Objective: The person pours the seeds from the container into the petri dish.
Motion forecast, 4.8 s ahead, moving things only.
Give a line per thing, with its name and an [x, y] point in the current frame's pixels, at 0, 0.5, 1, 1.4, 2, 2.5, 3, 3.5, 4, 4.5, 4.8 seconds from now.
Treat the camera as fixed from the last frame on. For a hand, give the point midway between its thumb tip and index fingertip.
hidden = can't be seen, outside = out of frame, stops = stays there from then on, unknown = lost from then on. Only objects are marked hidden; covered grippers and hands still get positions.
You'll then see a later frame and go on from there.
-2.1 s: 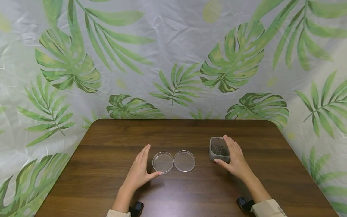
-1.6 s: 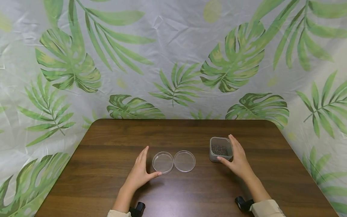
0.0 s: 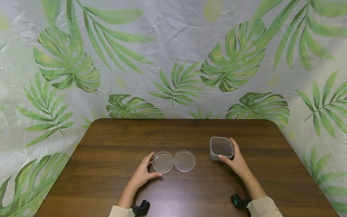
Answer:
square plastic seed container: [221, 149] [221, 149] [221, 149] [221, 149] [221, 148] [220, 147] [219, 147] [216, 146] [211, 145] [205, 144] [201, 145]
right hand: [227, 146] [227, 146] [227, 146] [226, 147] [226, 146] [225, 145] [224, 144] [221, 144] [216, 143] [210, 143] [206, 143]

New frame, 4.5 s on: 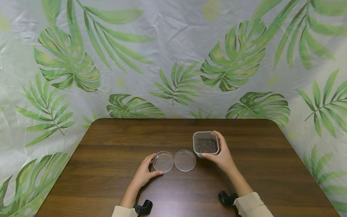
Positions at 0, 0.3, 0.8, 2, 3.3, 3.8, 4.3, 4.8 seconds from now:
square plastic seed container: [205, 144] [202, 144] [196, 145] [185, 147] [177, 151] [175, 151] stops
right hand: [210, 143] [206, 143] [200, 144] [188, 146] [178, 150] [176, 151] [174, 152] [173, 152]

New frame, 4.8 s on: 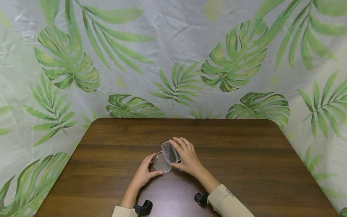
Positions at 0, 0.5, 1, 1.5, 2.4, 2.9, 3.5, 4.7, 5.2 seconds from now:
right hand: [173, 152] [172, 153] [171, 153] [170, 153] [171, 152] [173, 150] [176, 148] [180, 146] [181, 145]

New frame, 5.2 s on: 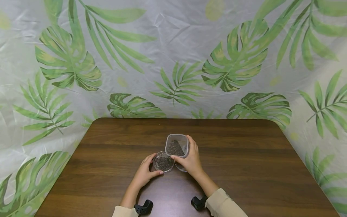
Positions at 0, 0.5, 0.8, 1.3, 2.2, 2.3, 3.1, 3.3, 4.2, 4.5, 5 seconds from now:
square plastic seed container: [177, 146] [179, 146] [181, 145] [185, 145] [192, 145] [193, 145] [202, 146] [204, 146] [211, 148] [214, 148] [218, 149]
right hand: [182, 145] [184, 144] [186, 144] [190, 143] [198, 142] [199, 142] [207, 144] [209, 145] [216, 147] [219, 148] [223, 148]

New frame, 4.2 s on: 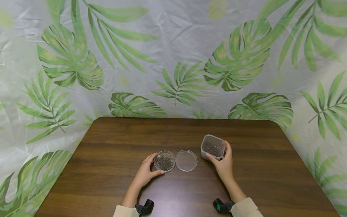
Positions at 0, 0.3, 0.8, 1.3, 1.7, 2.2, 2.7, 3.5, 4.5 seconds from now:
square plastic seed container: [213, 148] [215, 148] [219, 149] [223, 149] stops
right hand: [218, 147] [221, 147] [224, 148] [228, 148] [229, 148] stops

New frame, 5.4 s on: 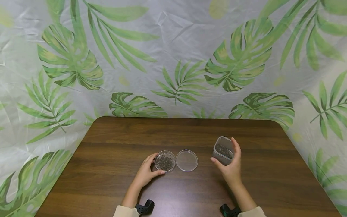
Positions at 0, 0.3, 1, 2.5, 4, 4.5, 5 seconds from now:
right hand: [224, 149] [219, 150] [204, 154] [194, 159] [190, 160] [190, 158] [189, 156]

